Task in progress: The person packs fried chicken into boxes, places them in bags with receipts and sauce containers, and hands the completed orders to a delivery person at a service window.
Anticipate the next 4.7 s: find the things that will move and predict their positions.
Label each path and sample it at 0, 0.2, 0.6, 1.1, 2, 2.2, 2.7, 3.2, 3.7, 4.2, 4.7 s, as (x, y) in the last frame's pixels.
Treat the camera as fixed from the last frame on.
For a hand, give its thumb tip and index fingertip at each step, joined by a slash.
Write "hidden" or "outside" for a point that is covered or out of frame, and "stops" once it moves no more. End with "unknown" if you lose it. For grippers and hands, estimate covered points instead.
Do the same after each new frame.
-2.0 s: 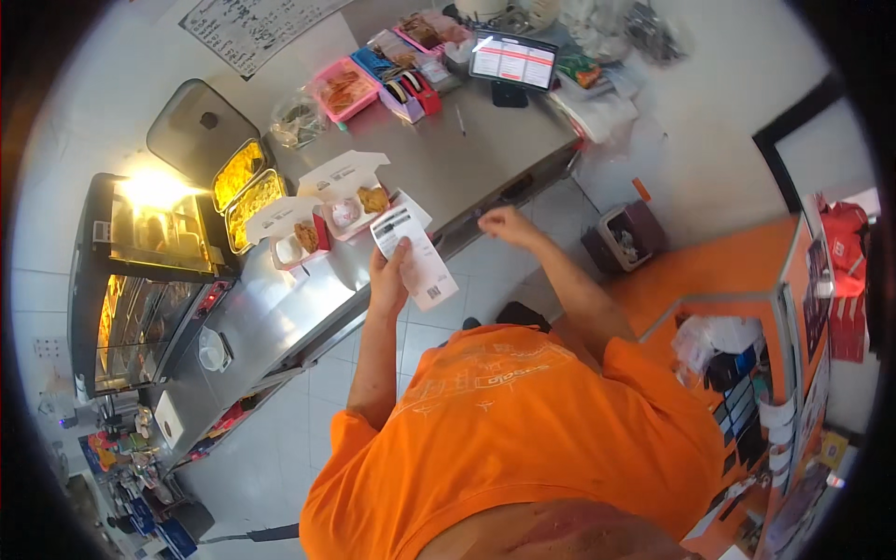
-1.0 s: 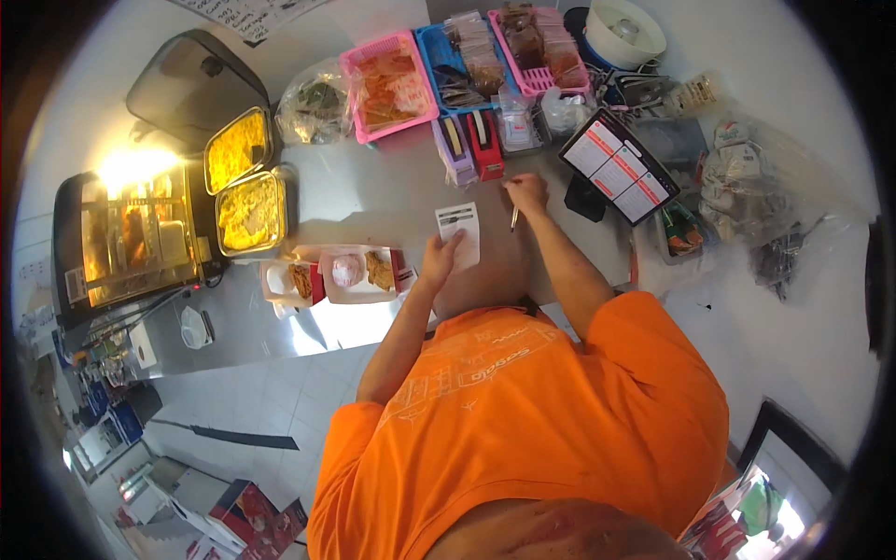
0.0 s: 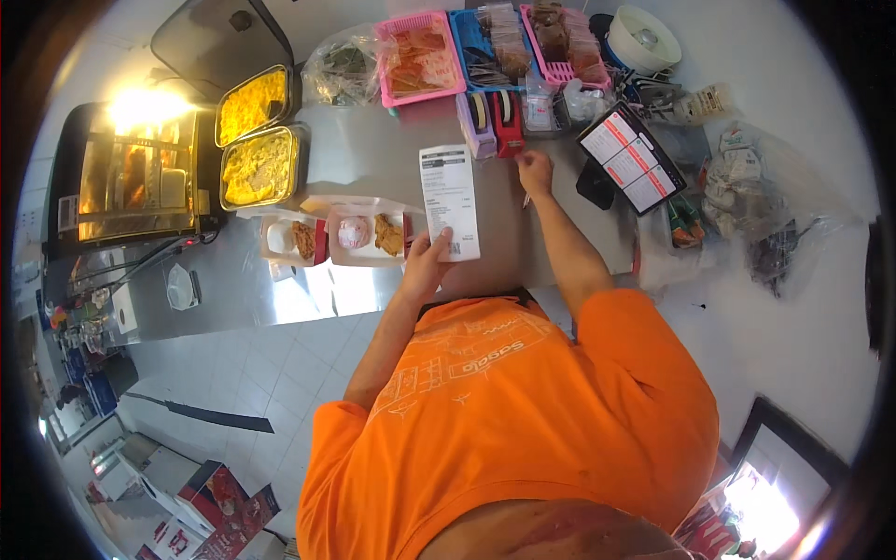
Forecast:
white printed receipt: (449, 200) (446, 202) (525, 299) (548, 516) (522, 503) (542, 538) outside (673, 531) stops
food box in clear plastic bag: (536, 522) (536, 522) (536, 522) (536, 522) (509, 500) (531, 536) outside (657, 538) (660, 549) stops
dark menu sheet: (677, 545) (677, 545) (677, 545) (677, 545) (677, 545) (677, 545) (677, 545) (696, 525) (699, 519) (677, 544) outside
left hand: (445, 230)/(456, 226) (448, 224)/(450, 207) (515, 285)/(529, 281) (583, 492)/(582, 489) (550, 496)/(547, 483) (564, 534)/(560, 526) (705, 529)/(713, 512) (695, 508)/(700, 498) (693, 494)/(693, 503) (690, 520)/(690, 519) outside
right hand: (519, 155)/(521, 157) (528, 168)/(527, 172) (518, 324)/(520, 328) (513, 526)/(501, 524) (495, 516)/(495, 505) (504, 542)/(510, 535) outside (673, 544)/(669, 540) (671, 535)/(672, 535) (666, 559)/outside outside

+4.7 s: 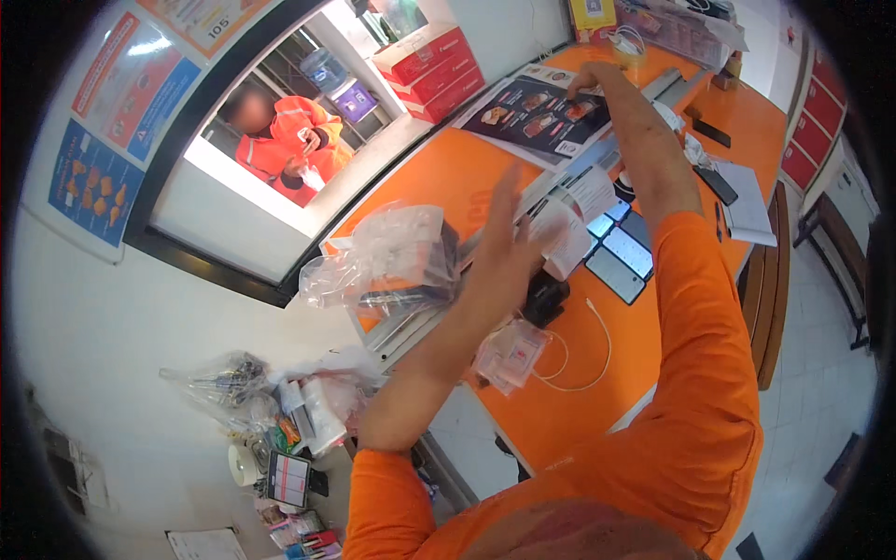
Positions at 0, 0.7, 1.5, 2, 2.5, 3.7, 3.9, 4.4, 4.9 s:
dark menu sheet: (539, 116) (571, 80) (599, 78) hidden hidden hidden hidden hidden hidden
white menu sheet: (543, 78) (616, 106) hidden hidden hidden hidden hidden hidden hidden
left hand: (557, 219)/(529, 175) (550, 98)/(555, 107) (501, 515)/(492, 507) outside outside (353, 533)/(351, 530) (363, 539)/(359, 536) (359, 519)/(354, 514) (289, 420)/(273, 420)
right hand: (570, 98)/(584, 83) (595, 73)/(597, 62) (544, 44)/(553, 25) (277, 508)/(263, 497) (280, 451)/(269, 450) (311, 387)/(314, 383) (307, 389)/(308, 383) (277, 391)/(278, 391) (275, 409)/(277, 409)

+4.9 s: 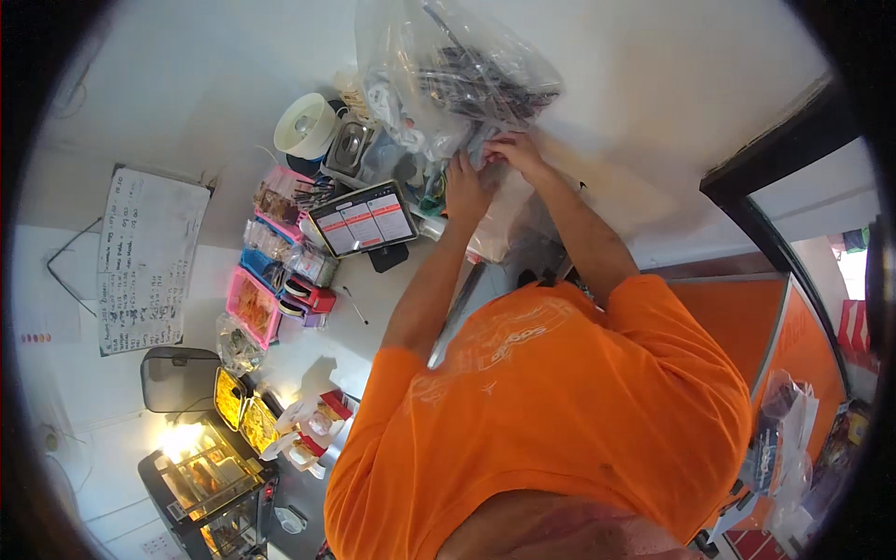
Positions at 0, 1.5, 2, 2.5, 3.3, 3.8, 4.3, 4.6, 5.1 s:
pack of clear plastic bags: (482, 148) (511, 223) (475, 167) (473, 175) (485, 149) hidden hidden hidden hidden
small clear plastic bag: hidden hidden hidden (507, 176) (555, 186) (501, 212) (383, 402) (383, 445) (397, 456)
left hand: (492, 181)/(474, 156) (481, 185)/(533, 183) (442, 167)/(474, 147) (444, 175)/(473, 157) (449, 156)/(485, 140) (493, 248)/(499, 250) (392, 408)/(392, 404) (382, 447)/(389, 440) (397, 456)/(399, 451)
right hand: (488, 144)/(485, 143) (522, 238)/(524, 224) (501, 213)/(492, 197) (505, 208)/(501, 202) (578, 167)/(576, 160) (519, 159)/(515, 158) (375, 400)/(376, 394) (370, 436)/(369, 427) (387, 452)/(390, 446)

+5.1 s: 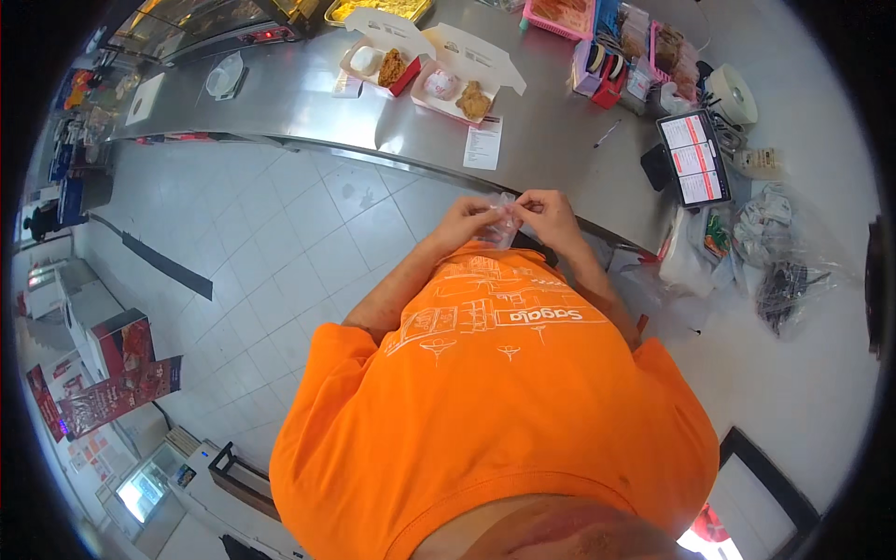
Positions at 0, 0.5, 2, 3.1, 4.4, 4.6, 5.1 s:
small clear plastic bag: (500, 220) (534, 193) (332, 87) (346, 91) (388, 117) (412, 111) (541, 111)
left hand: (501, 221)/(503, 220) (473, 146)/(454, 136) unknown
right hand: (512, 209)/(513, 209) (564, 202)/(563, 196) (335, 82)/(340, 79) (357, 92)/(364, 90) (406, 110)/(410, 110) (443, 99)/(450, 97) (589, 113)/(582, 112)

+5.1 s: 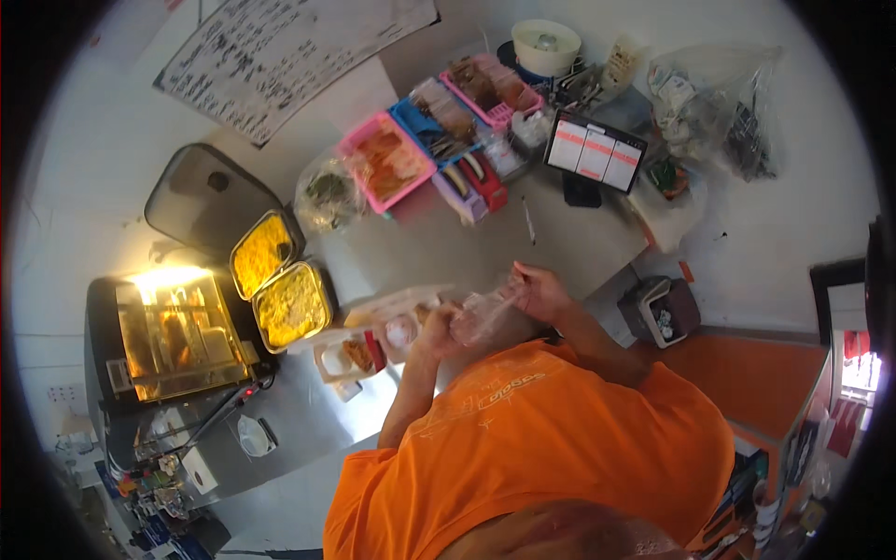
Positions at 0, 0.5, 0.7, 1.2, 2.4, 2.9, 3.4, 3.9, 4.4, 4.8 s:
small clear plastic bag: (486, 311) (504, 260) (507, 268) (513, 277) (603, 258) (698, 266) (679, 269) (658, 272) (635, 275) (564, 329)
silver drink can: hidden (549, 38) (549, 38) (547, 17) (757, 315) (732, 306) (733, 334) (717, 334) (720, 295) (723, 249)
left hand: (455, 304)/(460, 306) (499, 267)/(489, 266) (501, 275)/(494, 276) (513, 284)/(502, 286) (611, 289)/(613, 261) (706, 289)/(704, 251) (701, 313)/(708, 276) (681, 314)/(687, 277) (673, 284)/(667, 288) (624, 314)/(617, 304)
right hand: (512, 269)/(508, 274) (547, 48)/(549, 44) (543, 37)/(556, 34) (547, 32)/(558, 23) (758, 325)/(756, 308) (733, 286)/(719, 261) (714, 307)/(714, 266) (705, 307)/(702, 268) (681, 292)/(710, 257) (695, 246)/(717, 209)

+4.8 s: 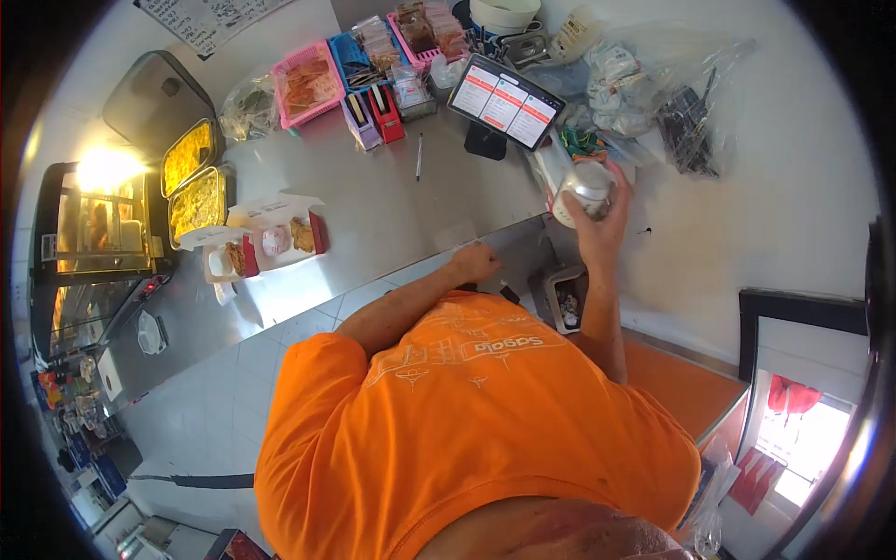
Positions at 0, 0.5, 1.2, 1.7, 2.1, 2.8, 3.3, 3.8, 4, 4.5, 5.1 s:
small clear plastic bag: (427, 269) (464, 224) (425, 220) (409, 228) (408, 232) (409, 231) (408, 229) (408, 231) (407, 230) stops
silver drink can: (582, 193) (504, 227) (423, 228) (409, 234) (411, 238) (411, 237) stops
left hand: (496, 271)/(493, 260) (455, 207)/(453, 205) (418, 220)/(406, 201) (405, 238)/(391, 221) (402, 244)/(397, 238) (402, 243)/(397, 238) (402, 242)/(398, 237) (402, 241)/(399, 238) (403, 241)/(399, 237) (403, 241)/(400, 235) (395, 254)/(386, 247)
right hand: (565, 197)/(608, 166) (517, 223)/(511, 187) (453, 195)/(453, 179) (548, 119)/(562, 98) (519, 147)/(525, 123) (517, 146)/(524, 128) (517, 145)/(523, 124) (510, 148)/(511, 125) (518, 140)/(521, 118) (505, 144)/(503, 121) (416, 203)/(421, 205)

